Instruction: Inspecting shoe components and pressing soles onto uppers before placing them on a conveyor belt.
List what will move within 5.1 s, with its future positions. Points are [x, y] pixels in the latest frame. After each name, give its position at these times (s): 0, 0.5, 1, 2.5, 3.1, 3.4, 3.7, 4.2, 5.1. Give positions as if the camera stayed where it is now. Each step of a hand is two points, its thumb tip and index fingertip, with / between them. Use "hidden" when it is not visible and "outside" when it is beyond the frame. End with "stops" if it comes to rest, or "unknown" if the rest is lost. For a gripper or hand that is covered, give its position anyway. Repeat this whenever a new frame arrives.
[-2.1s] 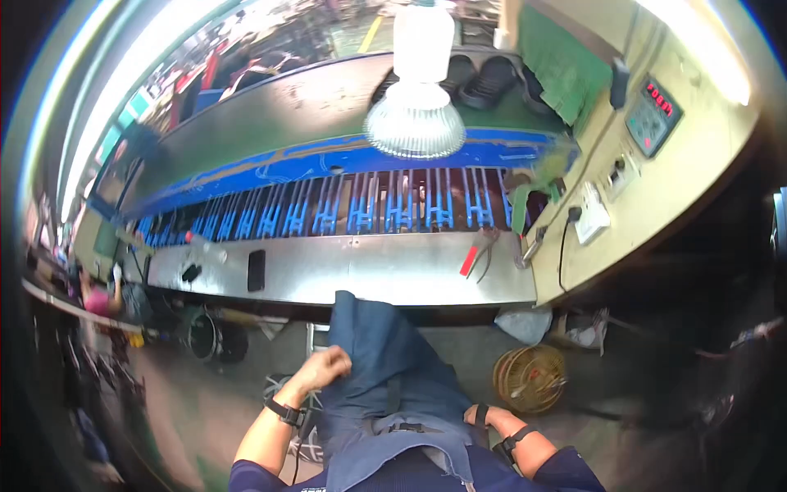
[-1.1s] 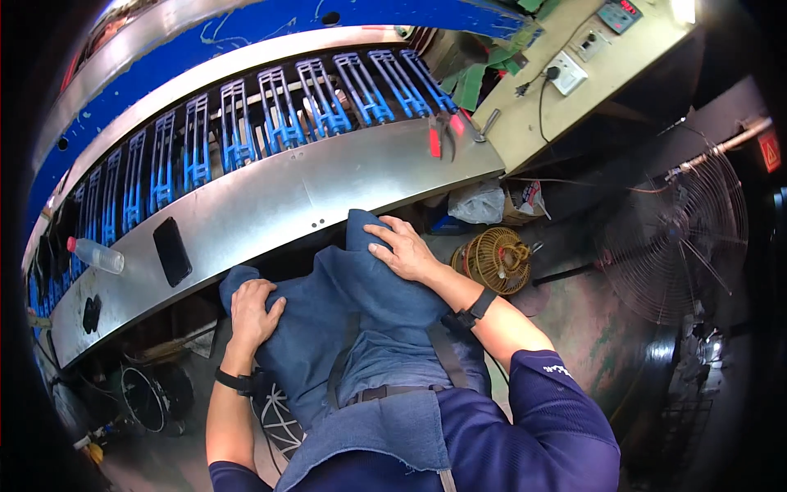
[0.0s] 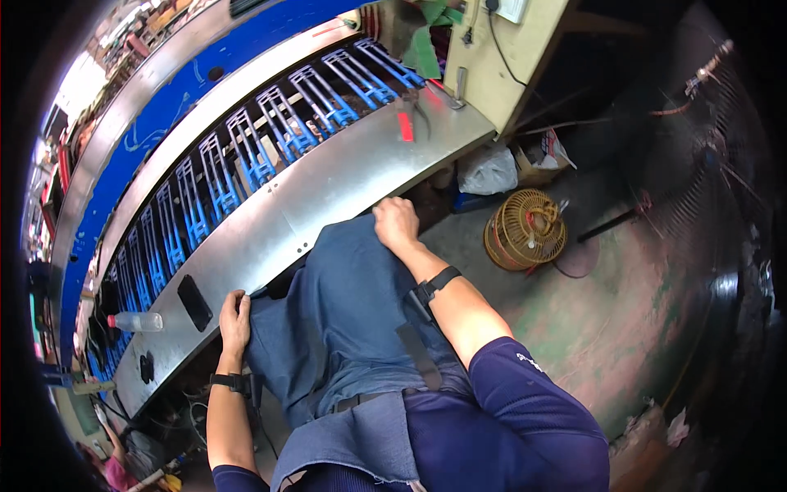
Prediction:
left hand: [245, 296]/[243, 294] [258, 288]/[254, 288] [329, 207]/[335, 202] [327, 229]/[325, 217] stops
right hand: [376, 207]/[381, 211] [383, 221]/[387, 216] [350, 251]/[354, 235] [351, 241]/[357, 229] [352, 239]/[358, 228] [353, 238]/[359, 228] [354, 238]/[360, 227] [357, 237]/[363, 225] [361, 235]/[367, 223]

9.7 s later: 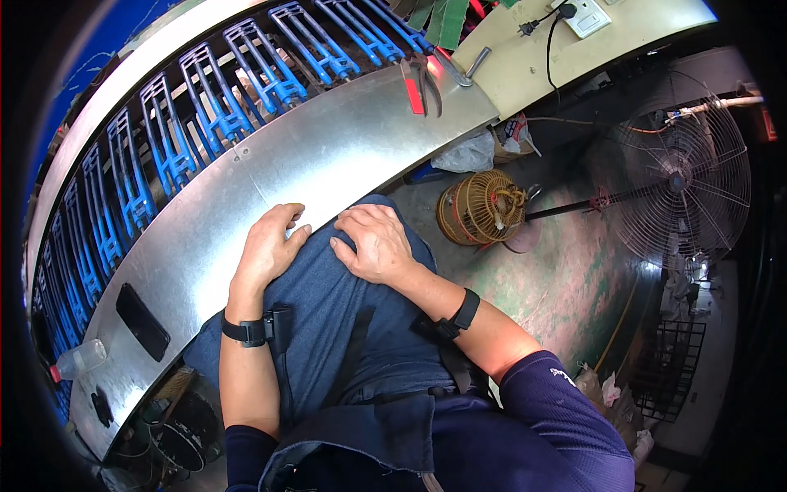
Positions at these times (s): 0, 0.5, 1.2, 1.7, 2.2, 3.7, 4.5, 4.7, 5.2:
left hand: [307, 228]/[299, 210] [309, 228]/[301, 209] [320, 223]/[311, 204] [324, 226]/[317, 205] [323, 221]/[317, 202] [328, 219]/[320, 201] [333, 216]/[325, 198] [334, 215]/[326, 198] unknown

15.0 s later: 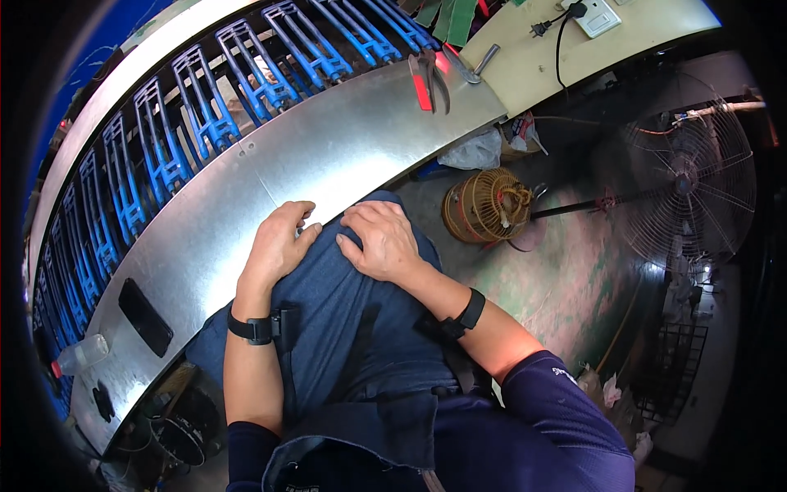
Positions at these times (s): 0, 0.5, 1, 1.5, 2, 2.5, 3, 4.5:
right hand: [342, 239]/[348, 222] [346, 236]/[351, 219] [348, 235]/[353, 217] [351, 233]/[356, 216] [352, 232]/[358, 214] [355, 228]/[360, 211] [366, 222]/[365, 205] [398, 22]/[410, 18]

